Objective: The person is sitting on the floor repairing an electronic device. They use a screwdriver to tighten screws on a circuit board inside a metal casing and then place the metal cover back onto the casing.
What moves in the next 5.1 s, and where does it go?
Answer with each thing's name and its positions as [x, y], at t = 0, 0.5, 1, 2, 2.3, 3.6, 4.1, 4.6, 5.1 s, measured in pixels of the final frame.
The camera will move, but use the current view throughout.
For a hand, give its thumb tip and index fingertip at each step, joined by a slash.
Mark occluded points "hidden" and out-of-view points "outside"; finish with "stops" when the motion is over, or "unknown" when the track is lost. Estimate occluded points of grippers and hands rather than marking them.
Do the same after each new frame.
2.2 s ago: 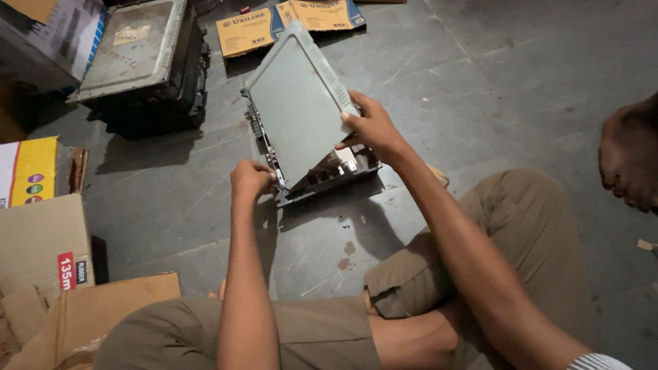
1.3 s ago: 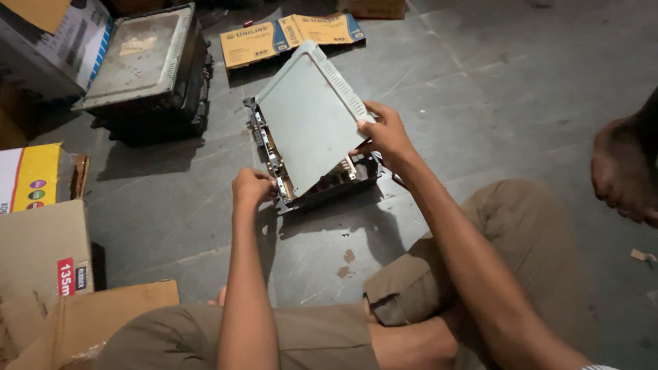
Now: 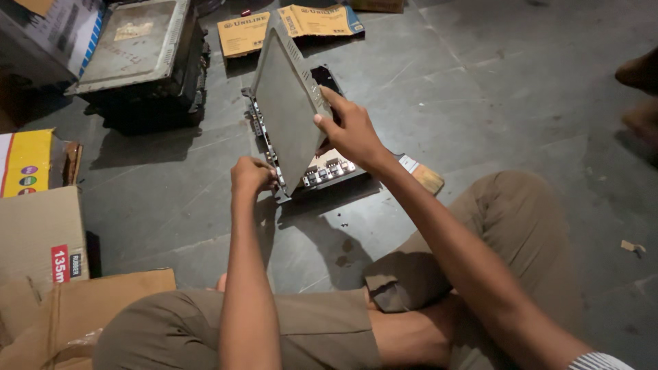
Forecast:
grey metal casing cover: [287, 103] [289, 101] [288, 101] [272, 96] [284, 102] [275, 99] [280, 105] [282, 114] [284, 104]
right hand: [317, 117]/[314, 86] [324, 115]/[324, 86] [320, 109]/[319, 81] [306, 120]/[302, 87] [311, 118]/[311, 86] [296, 119]/[298, 83] [308, 117]/[309, 85] [312, 118]/[311, 89] [315, 116]/[318, 82]

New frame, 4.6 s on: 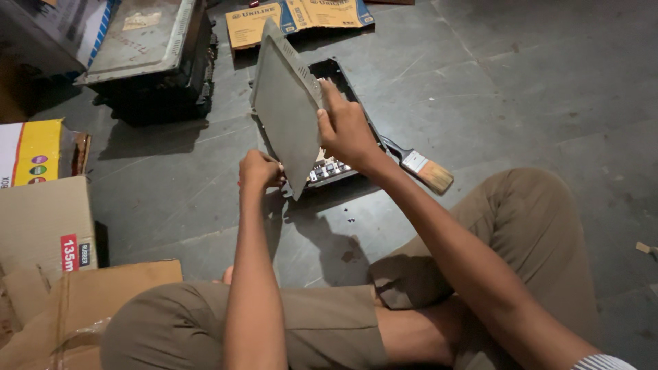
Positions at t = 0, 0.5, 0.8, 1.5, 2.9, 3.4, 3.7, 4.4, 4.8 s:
grey metal casing cover: [289, 106] [292, 96] [288, 94] [294, 95] [289, 92] [287, 92] [289, 95] [304, 102] [314, 114]
left hand: [278, 166]/[280, 168] [277, 158]/[285, 156] [272, 160]/[284, 154] [255, 154]/[262, 149] [257, 154]/[265, 149] [257, 153]/[265, 150] [256, 155]/[265, 151] [286, 159]/[283, 159] [289, 166]/[283, 164]
right hand: [320, 111]/[319, 81] [323, 108]/[327, 73] [324, 109]/[326, 76] [328, 104]/[330, 74] [322, 102]/[323, 73] [324, 103]/[325, 74] [321, 106]/[323, 77] [348, 116]/[349, 91] [369, 132]/[374, 121]

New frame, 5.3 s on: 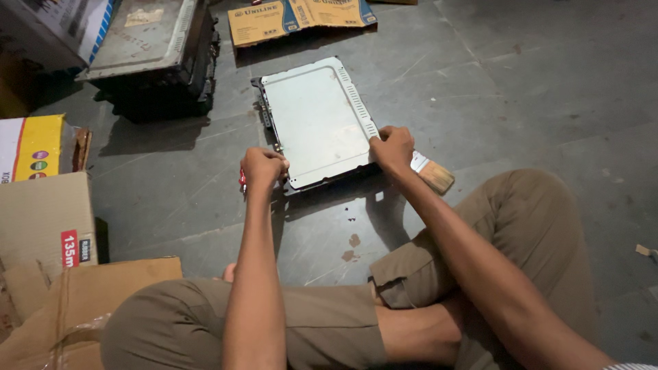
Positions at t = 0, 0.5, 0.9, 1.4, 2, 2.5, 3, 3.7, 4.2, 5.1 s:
grey metal casing cover: [318, 121] [320, 120] [320, 114] [314, 106] [286, 87] [287, 88] [284, 86] [287, 86] [283, 84] [281, 88]
right hand: [375, 139]/[378, 135] [376, 139]/[381, 129] [373, 132]/[380, 120] [357, 123]/[363, 98] [319, 101]/[322, 67] [318, 106]/[320, 70] [319, 98]/[321, 67] stops

